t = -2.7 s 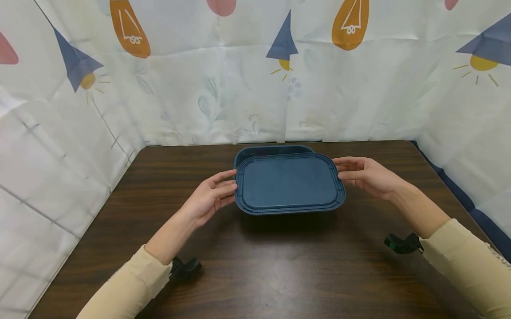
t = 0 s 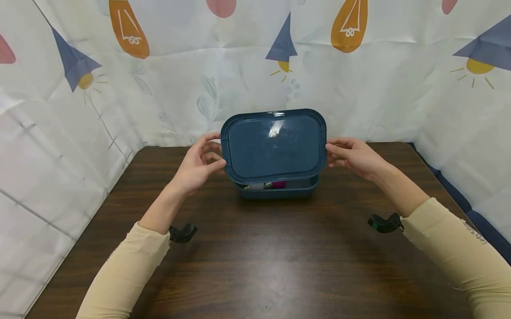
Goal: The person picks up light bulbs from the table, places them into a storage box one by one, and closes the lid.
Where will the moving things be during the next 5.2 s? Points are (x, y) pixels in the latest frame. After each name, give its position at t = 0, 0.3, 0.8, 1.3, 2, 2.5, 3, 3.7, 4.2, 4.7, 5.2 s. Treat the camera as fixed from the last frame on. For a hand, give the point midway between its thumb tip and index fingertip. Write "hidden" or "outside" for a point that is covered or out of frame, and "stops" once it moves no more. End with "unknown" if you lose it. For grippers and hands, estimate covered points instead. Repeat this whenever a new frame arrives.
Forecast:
dark blue plastic lid: (274, 146) (274, 143) (276, 145) (282, 150) (286, 165) (281, 169) (277, 165) (274, 160) stops
left hand: (215, 148) (214, 147) (216, 151) (219, 156) (225, 167) (219, 168) (216, 160) (214, 151) (216, 149) (219, 150) (224, 151)
right hand: (319, 146) (319, 146) (324, 142) (320, 146) (320, 151) (318, 158) (317, 160) (314, 158) (317, 155) stops

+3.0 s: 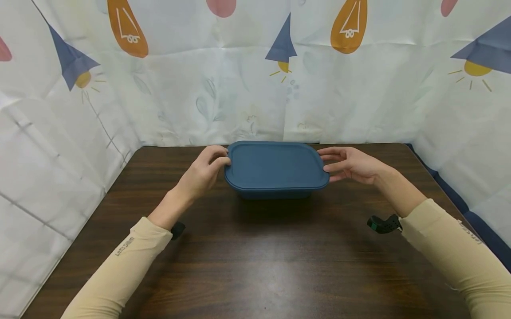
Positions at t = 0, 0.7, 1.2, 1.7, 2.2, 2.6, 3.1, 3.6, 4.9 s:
left hand: (216, 160) (213, 151) (216, 149) (219, 150) (223, 151) (224, 154) (226, 159) (224, 162) (226, 164)

